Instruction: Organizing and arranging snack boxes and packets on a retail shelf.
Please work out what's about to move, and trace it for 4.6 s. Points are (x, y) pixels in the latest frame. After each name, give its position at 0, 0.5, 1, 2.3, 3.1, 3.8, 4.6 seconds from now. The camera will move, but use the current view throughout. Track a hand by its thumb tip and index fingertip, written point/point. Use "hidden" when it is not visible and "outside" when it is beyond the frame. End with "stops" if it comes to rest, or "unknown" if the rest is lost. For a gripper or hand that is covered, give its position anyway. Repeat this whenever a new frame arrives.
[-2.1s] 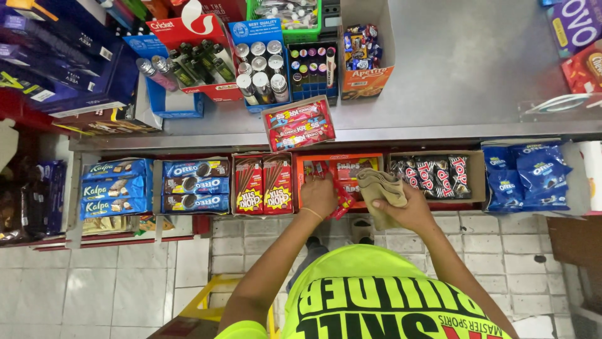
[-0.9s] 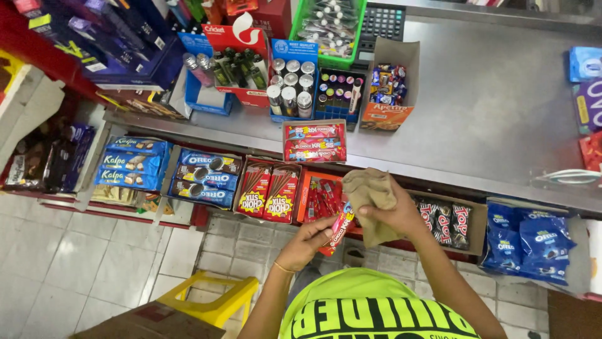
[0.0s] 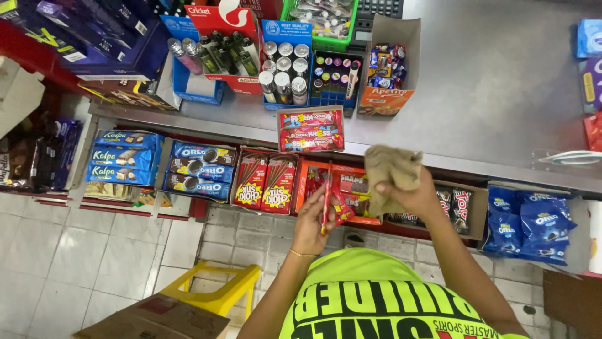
beige cleaning cloth: (391, 176) (409, 172) (405, 193) (402, 201) (406, 205) (403, 203) (408, 204)
red Choco Kress display box: (311, 130) (311, 130) (314, 125) (319, 123) (315, 122) (329, 110) (324, 112)
red Choco Kress bar: (327, 198) (304, 171) (314, 115) (325, 104) stops
left hand: (322, 198)/(329, 183) (303, 170)/(311, 161) (306, 123)/(309, 120) (298, 121)/(287, 111) (282, 121)/(287, 115) (313, 111)/(300, 100) (327, 132)/(320, 130)
right hand: (362, 182)/(378, 154) (390, 177)/(414, 156) (390, 203)/(411, 184) (388, 211)/(406, 188) (393, 213)/(410, 192) (394, 214)/(407, 192) (398, 213)/(412, 193)

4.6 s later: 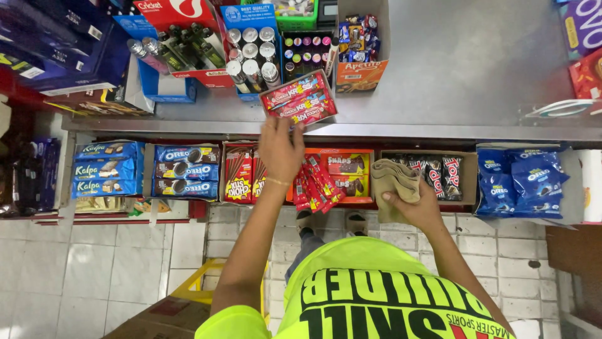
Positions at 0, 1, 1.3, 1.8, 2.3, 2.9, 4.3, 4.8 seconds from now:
beige cleaning cloth: (393, 186) (340, 208) (358, 177) (359, 182) (376, 184) (382, 189) (383, 193) (373, 190)
red Choco Kress bar: hidden (333, 225) (334, 216) (322, 211) (293, 108) (309, 105) (300, 107) (300, 107)
left hand: (300, 126)/(293, 125) (324, 197)/(331, 194) (336, 222)/(331, 208) (326, 228)/(313, 194) (272, 129)/(278, 108) (300, 119)/(301, 106) (340, 202)/(332, 180) (349, 206)/(343, 183)
right hand: (385, 197)/(397, 175) (339, 224)/(340, 192) (353, 185)/(361, 161) (355, 194)/(363, 167) (367, 196)/(379, 169) (374, 199)/(386, 177) (376, 205)/(386, 183) (370, 203)/(377, 180)

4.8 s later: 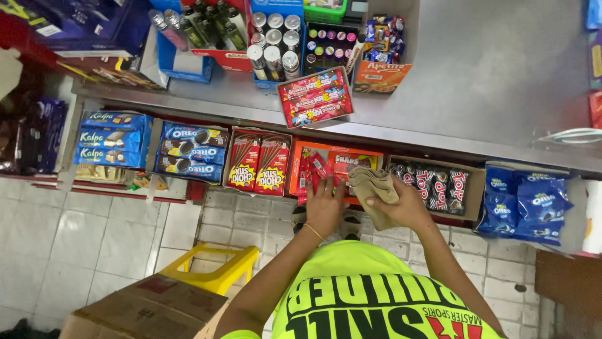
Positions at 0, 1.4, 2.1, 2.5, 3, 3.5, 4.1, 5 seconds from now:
beige cleaning cloth: (373, 193) (363, 175) (341, 175) (342, 181) (345, 191) (381, 196) (381, 195) (355, 191)
red Choco Kress bar: hidden (321, 193) (294, 183) (289, 181) (311, 154) (319, 98) (322, 95) hidden
left hand: (347, 206)/(344, 182) (304, 207)/(309, 195) (298, 186)/(307, 188) (283, 180)/(292, 190) (309, 156)/(310, 139) (302, 103)/(311, 93) (322, 108)/(326, 104) (306, 203)/(307, 201)
right hand: (369, 205)/(379, 184) (351, 184)/(357, 160) (324, 182)/(340, 156) (338, 192)/(349, 168) (334, 203)/(337, 175) (371, 206)/(381, 183) (373, 205)/(381, 184) (355, 204)/(355, 179)

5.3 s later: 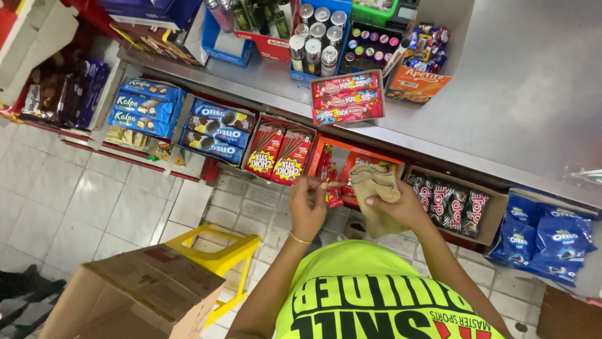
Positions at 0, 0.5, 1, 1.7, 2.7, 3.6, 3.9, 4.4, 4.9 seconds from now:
beige cleaning cloth: (375, 193) (372, 182) (338, 187) (374, 167) (403, 195) (383, 188) (384, 191) stops
red Choco Kress display box: (348, 98) (348, 98) (348, 98) (348, 98) (348, 98) (353, 99) (354, 102) (354, 103) (360, 101)
red Choco Kress bar: (334, 185) (334, 176) (309, 156) (334, 188) (341, 111) (351, 115) stops
left hand: (325, 184)/(321, 188) (317, 174)/(313, 178) (304, 160)/(304, 154) (327, 185)/(334, 187) (311, 123)/(309, 117) (316, 118)/(323, 95) (318, 117)/(321, 108) (324, 115)/(321, 100) (350, 108)/(353, 99)
right hand: (369, 205)/(375, 181) (362, 190)/(381, 168) (335, 198)/(339, 182) (369, 176)/(382, 162) (394, 201)/(411, 187) (374, 197)/(389, 180) (375, 199)/(390, 182) stops

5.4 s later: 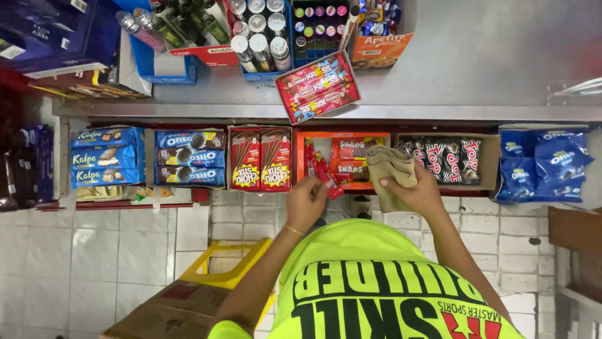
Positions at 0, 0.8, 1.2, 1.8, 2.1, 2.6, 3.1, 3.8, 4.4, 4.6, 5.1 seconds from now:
beige cleaning cloth: (391, 173) (372, 175) (377, 177) (377, 167) (341, 169) (358, 161) (341, 184) (335, 166) (376, 190) (382, 188) (388, 190)
red Choco Kress bar: hidden hidden hidden (315, 174) (308, 165) (314, 182) (300, 170) (324, 192) (313, 87) (321, 82) (325, 80)
left hand: (329, 185)/(322, 190) (319, 188)/(315, 177) (318, 172)/(319, 170) (323, 176)/(320, 177) (321, 179)/(326, 180) (287, 179)/(291, 182) (295, 163)/(294, 157) (300, 167)/(323, 153) (301, 98)/(291, 69) (313, 89)/(305, 62) (320, 99)/(308, 82)
right hand: (382, 184)/(394, 163) (373, 189)/(372, 164) (378, 191)/(378, 167) (373, 180)/(380, 158) (333, 185)/(338, 153) (349, 175)/(356, 151) (334, 187)/(335, 167) (332, 176)/(335, 148) (374, 200)/(377, 176) (379, 200)/(384, 175) (383, 202)/(393, 183)

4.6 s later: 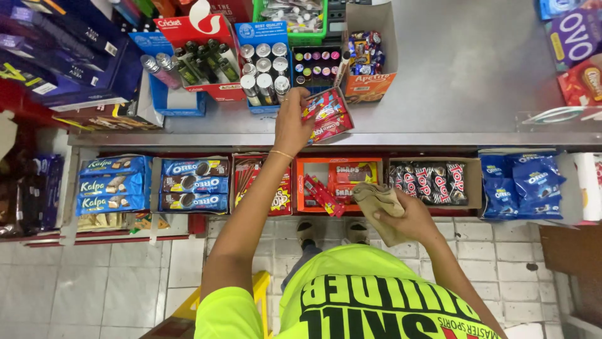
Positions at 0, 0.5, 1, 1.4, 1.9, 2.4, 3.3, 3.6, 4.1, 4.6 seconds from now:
beige cleaning cloth: (380, 208) (386, 209) (377, 204) (376, 206) (377, 209) (385, 207) (336, 189) (352, 191) (339, 190) (370, 195)
red Choco Kress bar: hidden hidden hidden hidden hidden hidden (308, 186) (305, 189) (324, 193) (287, 157)
left hand: (315, 118)/(309, 94) (320, 127)/(310, 112) (308, 128)/(300, 117) (305, 120)/(299, 110) (309, 121)/(304, 116) (325, 209)/(339, 200) (300, 184)/(306, 179) (272, 185)/(280, 180) (287, 173)/(300, 172) (251, 155)/(252, 154)
right hand: (378, 219)/(382, 196) (382, 221)/(390, 203) (377, 217)/(384, 197) (376, 219)/(383, 201) (376, 223)/(385, 206) (382, 218)/(391, 199) (332, 197)/(343, 174) (350, 201)/(355, 178) (347, 205)/(332, 181) (376, 207)/(371, 187)

